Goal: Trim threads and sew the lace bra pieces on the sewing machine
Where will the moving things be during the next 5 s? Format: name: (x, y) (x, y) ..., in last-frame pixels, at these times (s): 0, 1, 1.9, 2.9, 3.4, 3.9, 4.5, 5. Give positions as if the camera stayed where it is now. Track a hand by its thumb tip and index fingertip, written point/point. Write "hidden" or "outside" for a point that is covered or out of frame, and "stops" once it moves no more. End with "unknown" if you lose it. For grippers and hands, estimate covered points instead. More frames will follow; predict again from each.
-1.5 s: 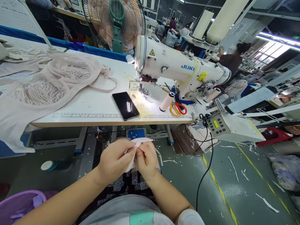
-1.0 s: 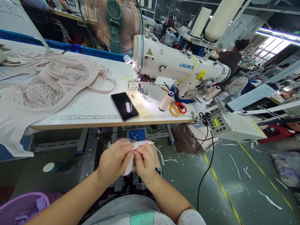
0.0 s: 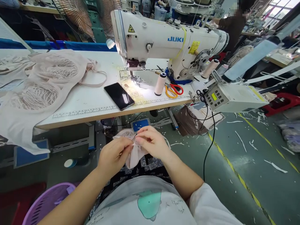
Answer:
pale pink lace bra: (132, 148) (127, 157) (124, 163) (116, 169) (117, 166) (118, 165) stops
hand sewing needle with thread: (135, 135) (167, 128) (125, 153) (129, 148) (120, 169) stops
left hand: (130, 145)/(132, 145) (130, 155)/(125, 157) (121, 151)/(123, 149) (112, 168)/(112, 172) (114, 173)/(116, 179) (116, 171)/(116, 176) (116, 170)/(115, 177) (118, 171)/(116, 178)
right hand: (138, 140)/(136, 140) (169, 124)/(169, 128) (124, 153)/(128, 155) (133, 149)/(129, 149) (129, 168)/(121, 171) (129, 166)/(122, 169) (128, 167)/(123, 169) (128, 168)/(126, 171)

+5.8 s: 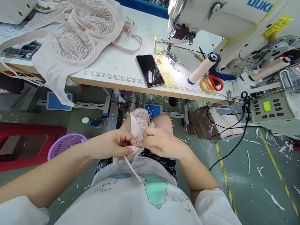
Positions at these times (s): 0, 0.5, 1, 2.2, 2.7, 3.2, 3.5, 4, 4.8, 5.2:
hand sewing needle with thread: (138, 147) (137, 148) (137, 150) (136, 150) (136, 151) (138, 150) (137, 150) (137, 150) (136, 155) (136, 153)
left hand: (135, 154)/(134, 152) (134, 156)/(128, 155) (134, 153)/(124, 157) (127, 151)/(124, 150) (131, 150)/(130, 151) (133, 150)/(132, 150) (132, 149)/(130, 152) (136, 150)/(129, 154) (136, 156)/(130, 157) (135, 155)/(129, 157)
right hand: (146, 145)/(139, 147) (142, 148)/(137, 150) (141, 150)/(136, 150) (139, 153)/(138, 155) (138, 155)/(137, 156) (139, 154)/(139, 155) (139, 155)/(138, 155) (139, 154)/(138, 155) (138, 159)/(136, 159) (139, 158)/(136, 157)

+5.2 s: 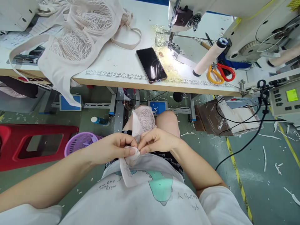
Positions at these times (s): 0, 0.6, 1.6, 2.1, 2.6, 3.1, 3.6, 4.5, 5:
pale pink lace bra: (138, 133) (139, 133) (139, 135) (141, 124) (140, 126) (141, 129) (140, 128) (140, 131) (141, 125)
hand sewing needle with thread: (139, 151) (141, 151) (140, 141) hidden hidden hidden (161, 147) (136, 133) (136, 136)
left hand: (138, 153)/(133, 155) (139, 153)/(133, 155) (139, 146)/(133, 148) (139, 134)/(134, 136) (139, 138)/(135, 138) (137, 134)/(133, 134) (133, 130)/(131, 130) (137, 135)/(135, 135) (137, 135)/(136, 139)
right hand: (142, 156)/(139, 155) (144, 154)/(139, 154) (141, 144)/(140, 139) (137, 134)/(134, 133) (137, 136)/(136, 137) (137, 152)/(137, 153) (164, 147)/(161, 150) (136, 134)/(136, 134) (135, 141)/(138, 138)

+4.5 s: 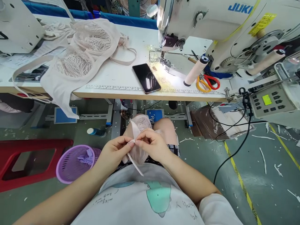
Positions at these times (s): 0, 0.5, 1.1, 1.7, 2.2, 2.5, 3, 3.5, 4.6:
pale pink lace bra: (139, 140) (140, 134) (140, 134) (139, 139) (141, 134) (141, 135) (142, 139) (142, 133) (143, 139)
hand sewing needle with thread: (135, 141) (136, 145) (135, 145) (141, 144) (137, 145) (138, 143) (141, 139) (137, 142) (156, 126)
right hand: (135, 143)/(135, 143) (134, 150)/(137, 146) (136, 150)/(137, 150) (143, 145)/(144, 149) (139, 151)/(142, 157) (132, 154)/(133, 157) (144, 140)/(141, 139) (139, 142)/(138, 143) (157, 120)/(157, 126)

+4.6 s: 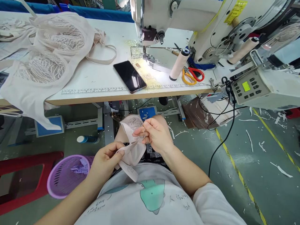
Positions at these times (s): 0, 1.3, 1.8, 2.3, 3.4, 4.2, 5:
pale pink lace bra: (133, 142) (131, 148) (131, 146) (130, 137) (130, 142) stops
hand sewing needle with thread: (143, 127) (126, 144) (128, 138) (127, 150) (138, 153) (131, 147) (142, 136)
left hand: (126, 151)/(123, 155) (130, 152)/(129, 151) (129, 148)/(122, 152) (129, 148)/(123, 152) (127, 148)/(121, 152) (129, 150)/(126, 154) (129, 152)/(126, 156)
right hand: (143, 121)/(145, 127) (126, 147)/(127, 146) (129, 141)/(127, 141) (128, 152)/(130, 153) (139, 153)/(141, 154) (132, 149)/(134, 151) (145, 129)/(147, 133)

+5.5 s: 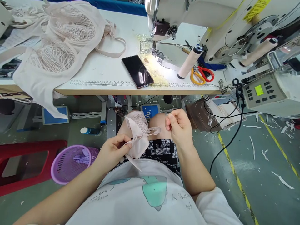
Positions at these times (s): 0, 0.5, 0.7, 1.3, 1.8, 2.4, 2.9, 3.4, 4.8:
hand sewing needle with thread: (172, 111) (143, 144) hidden hidden hidden hidden hidden hidden hidden
left hand: (134, 144)/(129, 148) (134, 142)/(132, 144) (132, 140)/(131, 144) (131, 142)/(129, 147) (131, 143)/(130, 149) (132, 143)/(132, 147) (133, 144)/(131, 151) (133, 145)/(130, 153) (129, 136)/(124, 137)
right hand: (170, 115)/(171, 119) (145, 145)/(146, 148) (138, 151)/(140, 155) (138, 154)/(142, 158) (138, 152)/(142, 157) (139, 152)/(142, 157) (137, 152)/(141, 157) (134, 149)/(137, 154) (140, 154)/(140, 150)

